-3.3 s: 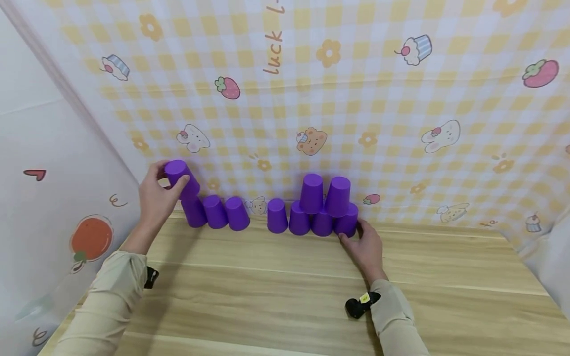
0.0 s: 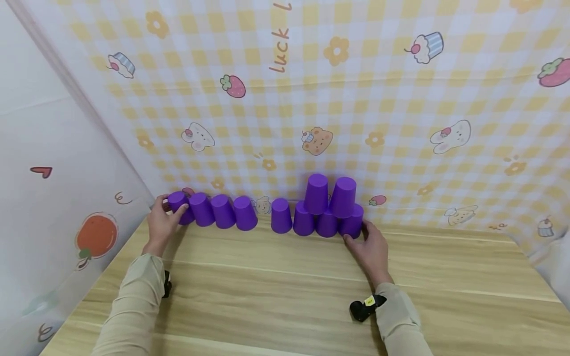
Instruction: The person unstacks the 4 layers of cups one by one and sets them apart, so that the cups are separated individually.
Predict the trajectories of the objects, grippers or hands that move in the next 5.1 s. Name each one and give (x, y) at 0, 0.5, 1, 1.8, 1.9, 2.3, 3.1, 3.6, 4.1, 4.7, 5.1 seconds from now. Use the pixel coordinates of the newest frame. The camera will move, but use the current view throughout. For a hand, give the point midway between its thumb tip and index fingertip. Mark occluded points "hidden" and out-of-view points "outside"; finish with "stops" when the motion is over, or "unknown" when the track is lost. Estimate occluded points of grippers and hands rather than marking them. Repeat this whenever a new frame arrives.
purple plastic cup: (317, 194) (317, 194) (317, 194) (317, 194) (317, 194) (317, 193) (314, 192) (290, 188) (244, 191) (220, 207) (226, 226)
left hand: (171, 202) (170, 201) (152, 199) (237, 175) (262, 178) (309, 178) (309, 181) (281, 178) (232, 182) (210, 200) (216, 219)

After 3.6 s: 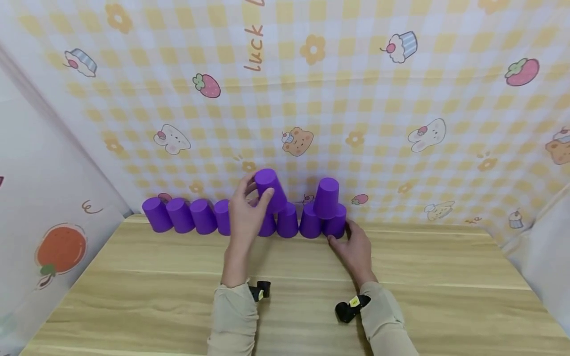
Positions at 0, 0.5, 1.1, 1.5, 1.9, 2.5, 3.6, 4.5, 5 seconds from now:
purple plastic cup: (271, 190) (222, 195) (197, 213) (204, 233) (207, 236) (208, 234) stops
left hand: (261, 180) (210, 186) (186, 206) (194, 225) (196, 230) (197, 229) (218, 198) (309, 204) (316, 196)

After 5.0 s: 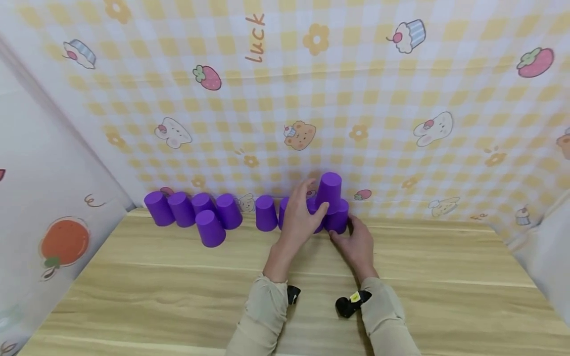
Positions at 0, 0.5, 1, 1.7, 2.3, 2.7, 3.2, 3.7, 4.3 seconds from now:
purple plastic cup: (329, 192) (328, 191) (331, 191) (318, 187) (305, 185) (282, 182) (253, 179) (217, 184) (187, 193)
left hand: (318, 191) (322, 187) (326, 190) (315, 184) (300, 183) (276, 180) (245, 178) (209, 184) (177, 193)

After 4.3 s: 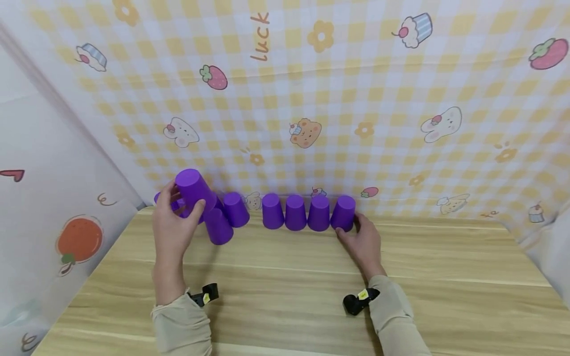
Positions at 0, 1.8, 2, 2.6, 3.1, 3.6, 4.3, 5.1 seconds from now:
purple plastic cup: (195, 191) (193, 223) stops
left hand: (185, 191) (184, 224) (183, 225) (174, 223) (164, 201) (228, 192) (260, 204) (266, 204)

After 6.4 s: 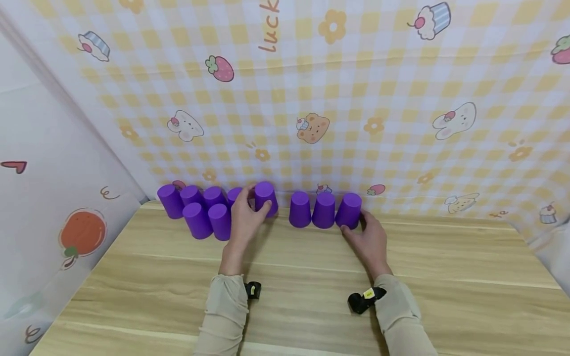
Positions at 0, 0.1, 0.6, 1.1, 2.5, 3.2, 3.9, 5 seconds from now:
purple plastic cup: (265, 199) (265, 199) (258, 202) (230, 200) (150, 206) (168, 217) (174, 220) (173, 219)
left hand: (260, 194) (260, 193) (252, 197) (222, 195) (138, 201) (155, 212) (156, 214) (259, 203)

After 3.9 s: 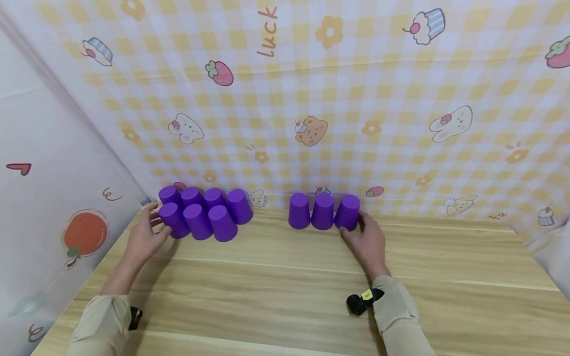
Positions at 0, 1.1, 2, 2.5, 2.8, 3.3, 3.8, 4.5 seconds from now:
purple plastic cup: (299, 211) (299, 211) (299, 210) (299, 212) (297, 212) (284, 220) (261, 230) (238, 239)
left hand: (157, 215) (258, 204) (299, 201) (298, 201) (296, 202) (284, 211) (260, 222) (235, 231)

